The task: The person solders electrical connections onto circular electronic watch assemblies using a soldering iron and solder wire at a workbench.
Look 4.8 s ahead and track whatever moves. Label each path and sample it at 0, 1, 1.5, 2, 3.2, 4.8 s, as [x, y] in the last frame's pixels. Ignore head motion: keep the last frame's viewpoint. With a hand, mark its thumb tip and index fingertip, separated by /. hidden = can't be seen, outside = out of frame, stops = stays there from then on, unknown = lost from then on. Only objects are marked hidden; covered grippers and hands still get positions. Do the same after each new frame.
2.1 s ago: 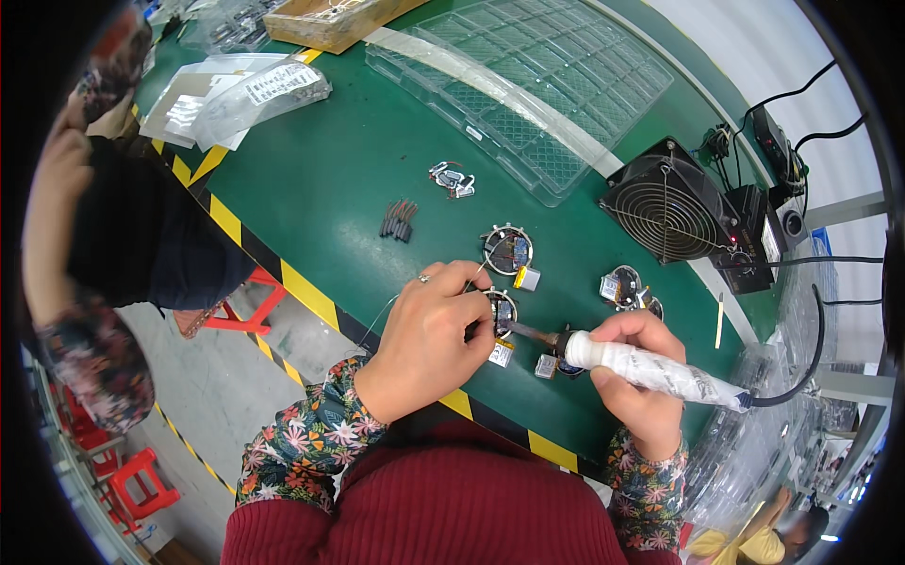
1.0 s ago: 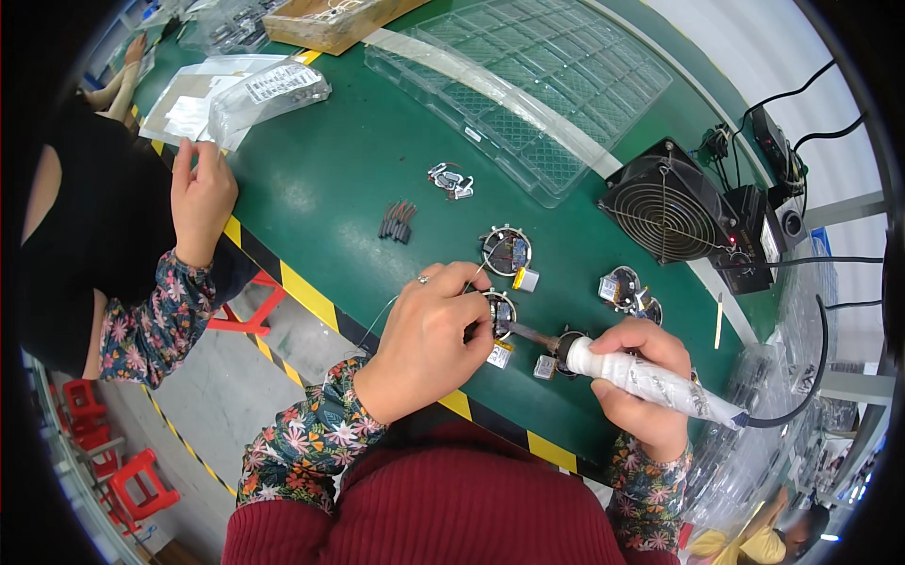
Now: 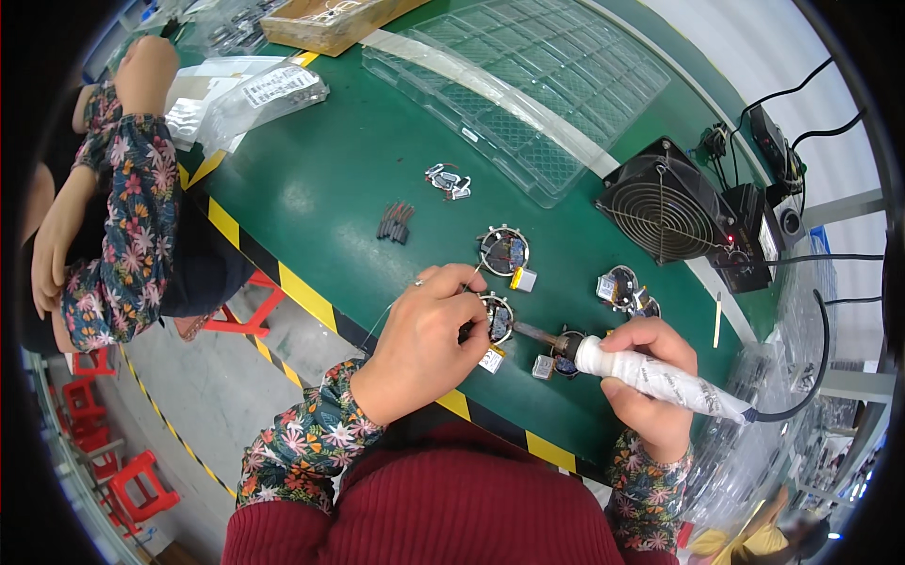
soldering iron with white wrapped handle: [641, 373] [656, 337] [654, 333] [650, 333] [654, 363] [621, 371]
right hand: [612, 385]/[617, 347] [644, 348]/[655, 310] [643, 345]/[653, 305] [642, 347]/[651, 306] [642, 373]/[656, 333] [594, 382]/[600, 346]

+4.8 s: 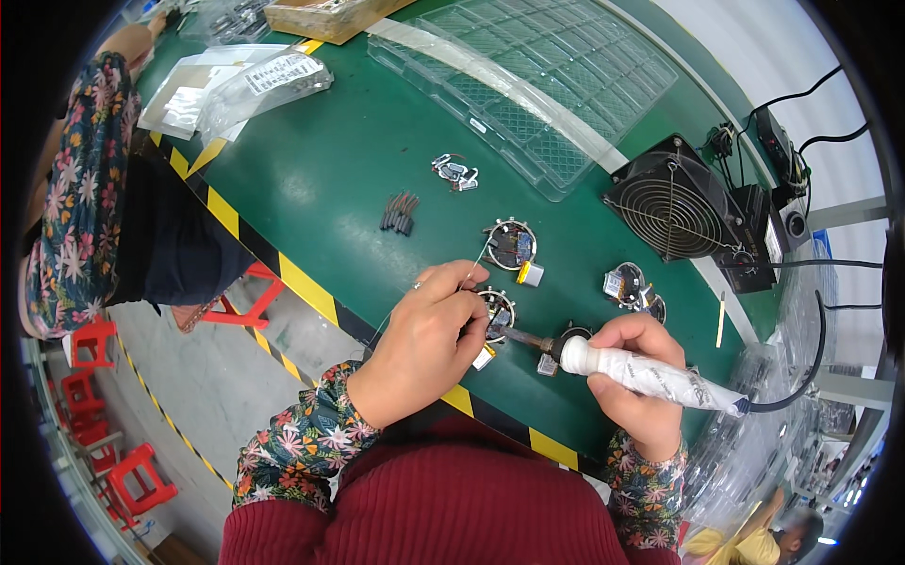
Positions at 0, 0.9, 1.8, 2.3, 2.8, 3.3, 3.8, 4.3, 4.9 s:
soldering iron with white wrapped handle: [628, 370] [625, 369] [627, 369] [630, 368] [627, 368] [626, 367] [629, 367] [641, 365] [660, 365]
right hand: [600, 380]/[606, 344] [597, 379]/[601, 344] [592, 379]/[602, 343] [596, 378]/[606, 340] [597, 378]/[603, 342] [594, 377]/[602, 341] [598, 378]/[605, 340] [613, 377]/[624, 342] [646, 376]/[649, 338]

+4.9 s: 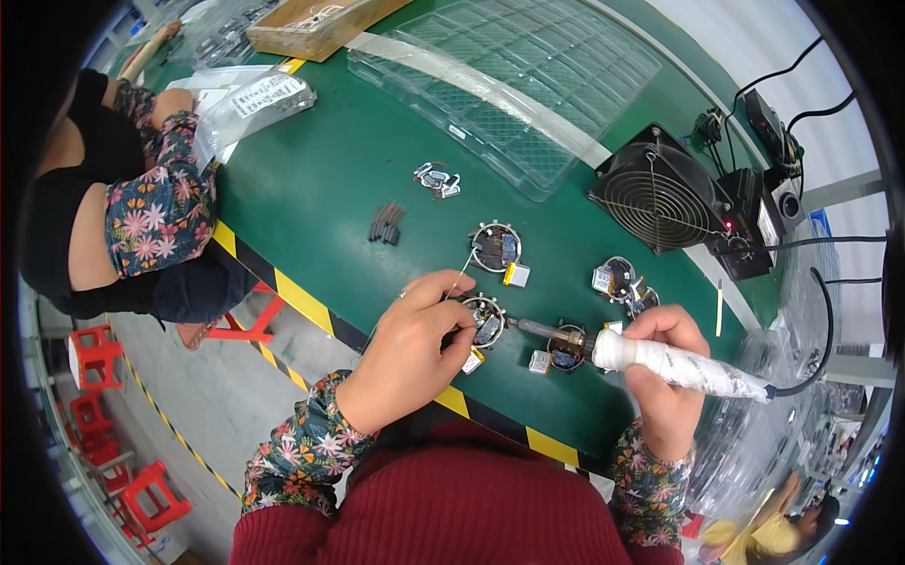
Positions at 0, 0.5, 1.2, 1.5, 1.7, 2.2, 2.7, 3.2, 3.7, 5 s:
soldering iron with white wrapped handle: [651, 359] [644, 342] [702, 357] [803, 393] [797, 344] [783, 343] [773, 377] [671, 355] [643, 364] [640, 363]
thin solder wire: [457, 281] [456, 282] [452, 279] [440, 279] [437, 282] [450, 287] [468, 300] [484, 307] [470, 308] [478, 313]
left hand: [472, 332]/[473, 325] [469, 334]/[469, 327] [465, 332]/[465, 323] [458, 330]/[461, 323] [460, 331]/[463, 323] [469, 334]/[470, 326] [453, 320]/[466, 305] [472, 321]/[483, 313] [460, 325]/[469, 314] [471, 326]/[475, 317]
right hand: [636, 371]/[639, 333] [649, 342]/[641, 316] [733, 355]/[707, 336] [817, 396]/[813, 381] [805, 337]/[809, 319] [794, 331]/[794, 311] [795, 380]/[788, 347] [681, 355]/[664, 321] [629, 365]/[631, 333] [640, 361]/[629, 330]

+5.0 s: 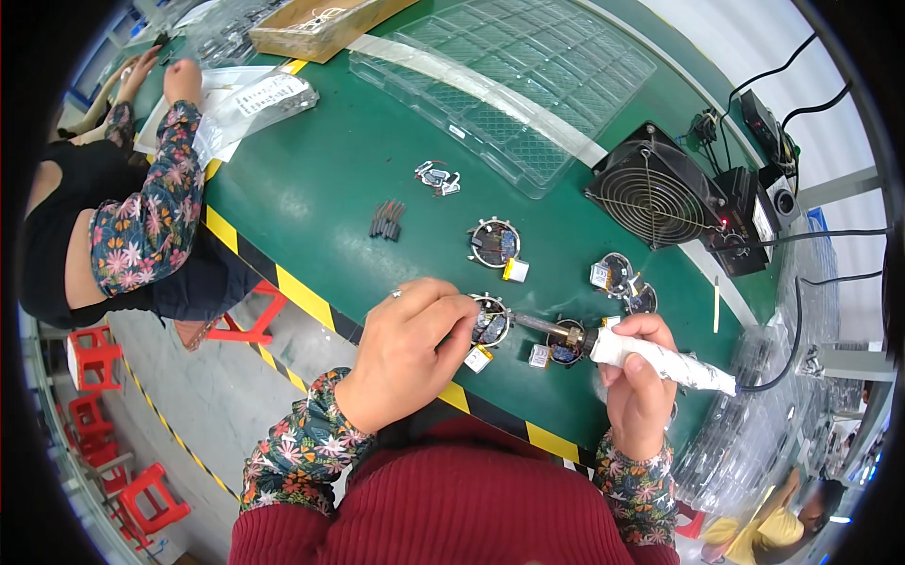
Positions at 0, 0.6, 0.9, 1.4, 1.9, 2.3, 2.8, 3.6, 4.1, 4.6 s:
soldering iron with white wrapped handle: [639, 356] [643, 346] [647, 348] [647, 357] [636, 362] [626, 370] [619, 375] stops
thin solder wire: [478, 308] [472, 292] [465, 278] [469, 278] stops
left hand: [471, 321]/[475, 312] [460, 308]/[465, 298] [475, 335]/[476, 326] stops
right hand: [639, 354]/[627, 324] [653, 341]/[635, 318] [658, 345]/[639, 319] [655, 351]/[637, 326] [632, 359]/[622, 331] [594, 376]/[602, 342] [583, 381]/[589, 348] [582, 380]/[587, 347] [587, 380]/[595, 347] [581, 384]/[587, 349]

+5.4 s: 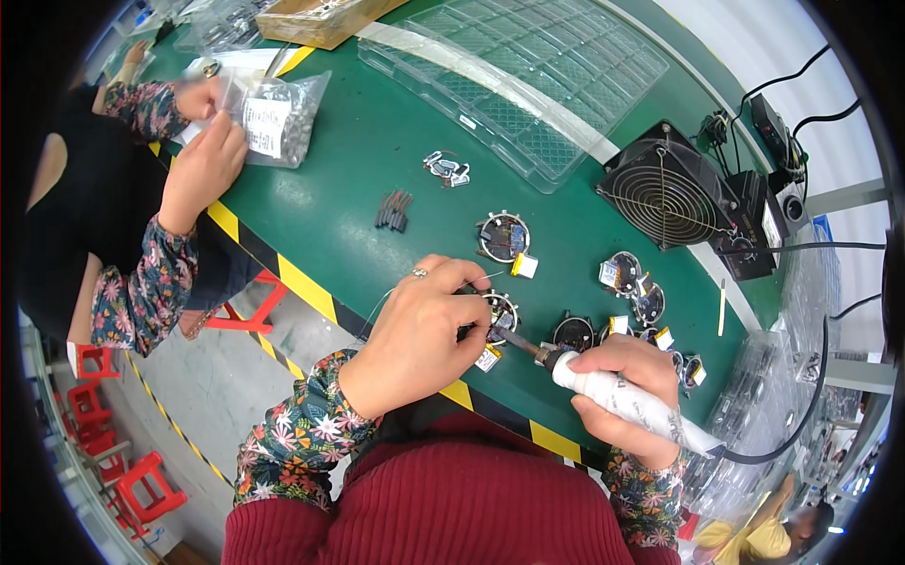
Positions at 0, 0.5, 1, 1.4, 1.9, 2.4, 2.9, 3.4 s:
soldering iron with white wrapped handle: [612, 391] [617, 391] [622, 388] [637, 381] [673, 370] [675, 372] [642, 384] [615, 387]
thin solder wire: [478, 280] [478, 280] [478, 281] [478, 281] [485, 291] [479, 298] [474, 285] [474, 283]
right hand: [583, 411]/[585, 371] [587, 402]/[590, 367] [591, 403]/[595, 363] [609, 398]/[615, 356] [655, 388]/[667, 344] [659, 389]/[670, 346] [614, 401]/[622, 361] [582, 400]/[591, 362]

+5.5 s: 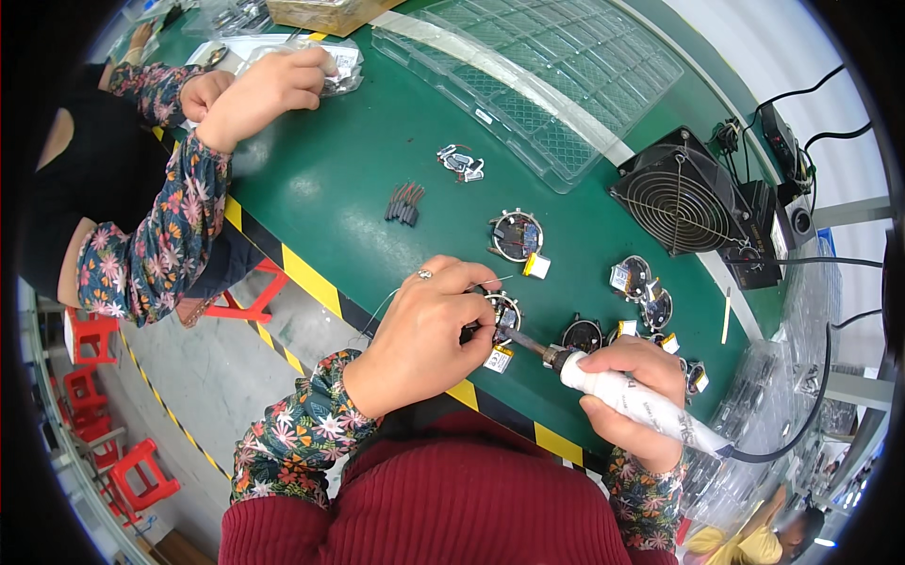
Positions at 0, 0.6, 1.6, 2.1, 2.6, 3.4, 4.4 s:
soldering iron with white wrapped handle: [621, 393] [623, 393] [666, 382] [698, 375] [693, 371] [692, 371] [658, 382]
left hand: [489, 326]/[489, 322] [487, 328]/[489, 324] [479, 340]/[488, 323] [488, 348]/[494, 319] [488, 347]/[494, 317] [487, 345]/[499, 333] [494, 331]/[494, 324]
right hand: [591, 407]/[596, 367] [592, 412]/[597, 370] [639, 402]/[653, 357] [684, 389]/[693, 348] [683, 385]/[690, 345] [683, 386]/[687, 347] [640, 400]/[650, 356]

